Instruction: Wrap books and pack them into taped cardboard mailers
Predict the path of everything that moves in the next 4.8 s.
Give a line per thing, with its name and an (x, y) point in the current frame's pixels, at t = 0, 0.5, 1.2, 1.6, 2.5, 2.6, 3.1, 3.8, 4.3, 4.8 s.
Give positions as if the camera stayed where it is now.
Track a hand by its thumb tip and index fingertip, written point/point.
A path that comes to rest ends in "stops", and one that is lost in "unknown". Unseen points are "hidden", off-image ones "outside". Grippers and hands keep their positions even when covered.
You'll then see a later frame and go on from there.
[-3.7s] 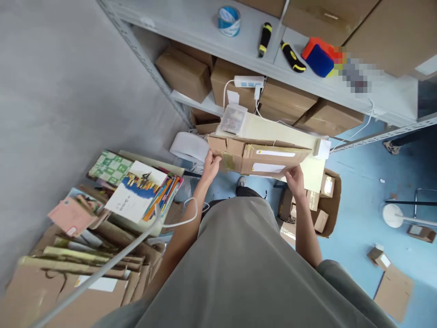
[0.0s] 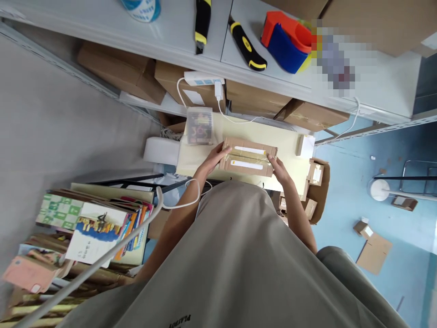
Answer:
small cardboard box with white labels: (249, 158) (242, 159) (227, 155) stops
blue and orange tape dispenser: (290, 42) (290, 42) (289, 42) (297, 41) (246, 157) (248, 156) (244, 167) (246, 177) (261, 171) (260, 166)
left hand: (231, 149)/(232, 143) (226, 150)/(224, 148) (240, 120)/(256, 105) (238, 133)/(241, 124) (236, 173)/(234, 167) (234, 174)/(231, 167) (220, 149)/(227, 156) (225, 163)/(222, 167) (203, 155)/(200, 162) (218, 154)/(216, 160)
right hand: (268, 156)/(264, 154) (259, 155)/(257, 163) (284, 78)/(291, 58) (284, 66)/(301, 61) (249, 163)/(243, 163) (250, 163)/(244, 163) (243, 177)/(242, 172) (242, 181)/(254, 182) (251, 174)/(266, 174) (250, 168)/(263, 169)

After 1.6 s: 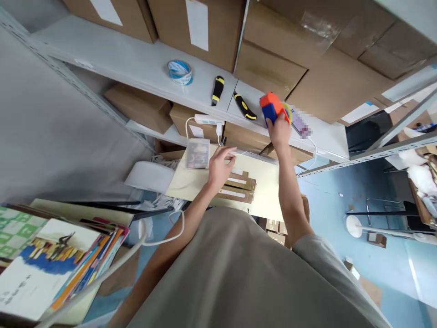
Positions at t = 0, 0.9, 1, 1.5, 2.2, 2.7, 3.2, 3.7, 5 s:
small cardboard box with white labels: (237, 188) (237, 188) (237, 188) (237, 188) (237, 188) (237, 188) (237, 188) (228, 176) (241, 181)
blue and orange tape dispenser: (274, 108) (239, 178) (241, 178) (237, 186) (236, 193) (247, 190) (245, 188) (245, 186) hidden
left hand: (235, 157)/(238, 151) (231, 189)/(229, 186) (229, 190)/(227, 185) (220, 168)/(223, 177) (221, 183)/(217, 187) (200, 177)/(196, 183) (212, 179)/(209, 184) (226, 172)/(224, 167) (228, 175)/(223, 167)
right hand: (267, 120)/(277, 119) (243, 181)/(236, 183) (244, 181)/(237, 183) (238, 191)/(235, 191) (235, 197)/(245, 201) (243, 193)/(256, 195) (241, 191)/(252, 192) (240, 189)/(251, 191) unknown

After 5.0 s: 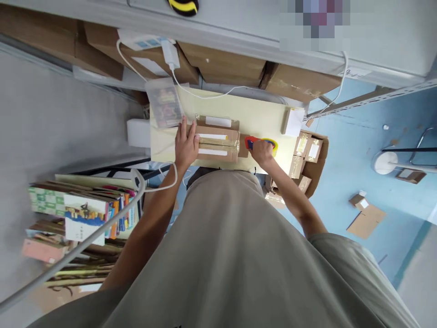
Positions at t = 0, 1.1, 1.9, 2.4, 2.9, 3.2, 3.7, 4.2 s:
small cardboard box with white labels: (217, 142) (208, 150) (208, 143) (235, 155) (256, 155) (224, 135) (223, 136) (227, 137)
left hand: (200, 135)/(195, 122) (190, 107)/(187, 87) (194, 141)/(194, 144) (217, 152)/(219, 146) (229, 145)/(231, 130) (200, 139)/(201, 137) (202, 129)/(203, 124) (208, 135)/(197, 128)

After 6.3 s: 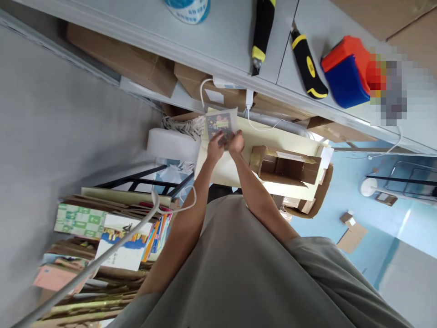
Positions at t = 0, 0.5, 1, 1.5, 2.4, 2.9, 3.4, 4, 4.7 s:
black 365 book: (220, 127) (222, 142) (212, 145) (217, 147) (231, 151) (191, 156) (213, 152) (234, 159) (237, 160)
white foam wrapping sheet: (223, 122) (238, 131) (232, 127) (301, 150) (287, 162) (226, 158) (229, 159) (232, 160) (237, 160)
left hand: (224, 143)/(227, 134) (222, 141)/(211, 135) (211, 142)/(209, 140) unknown
right hand: (225, 129)/(228, 131) (229, 135)/(229, 132) (229, 139)/(231, 141) (314, 154)/(303, 148) (293, 157)/(288, 150) (235, 165)/(238, 165) unknown

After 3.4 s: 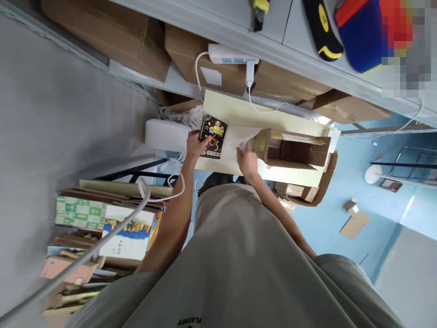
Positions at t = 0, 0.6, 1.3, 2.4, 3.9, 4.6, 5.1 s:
small cardboard box with white labels: (292, 150) (292, 150) (292, 150) (292, 150) (292, 150) (283, 149) (282, 150)
black 365 book: (213, 137) (235, 144) (237, 145) (236, 146) (237, 147) (312, 142) (272, 148)
white foam wrapping sheet: (229, 143) (233, 145) (238, 145) (237, 147) (238, 145) (314, 142) (272, 148)
left hand: (211, 138)/(207, 137) (236, 150)/(239, 147) (235, 149)/(236, 142) (232, 151)/(234, 150) (228, 147)/(230, 147) (282, 158)/(282, 156) (275, 168)/(275, 162)

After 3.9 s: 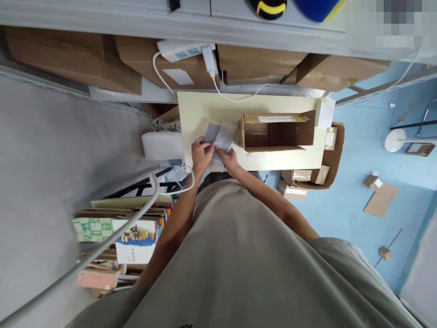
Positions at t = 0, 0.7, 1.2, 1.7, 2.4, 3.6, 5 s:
small cardboard box with white labels: (276, 131) (271, 136) (269, 136) (269, 134) (266, 130) stops
blue and orange tape dispenser: (321, 8) (321, 8) (321, 8) (321, 8) (321, 8) outside (283, 163)
black 365 book: (219, 143) (288, 122) (257, 137) (260, 129) hidden hidden hidden
white foam wrapping sheet: (221, 141) (290, 121) (257, 137) (260, 129) hidden hidden hidden
left hand: (211, 145)/(214, 145) (265, 146)/(266, 143) (262, 157)/(261, 151) (252, 146)/(237, 123) (251, 137)/(243, 121) (285, 84)/(294, 79) (282, 147)/(274, 148)
right hand: (214, 141)/(215, 146) (302, 127)/(297, 121) (268, 136)/(265, 134) (276, 126)/(274, 117) (294, 121)/(289, 123) outside (287, 178)/(281, 165)

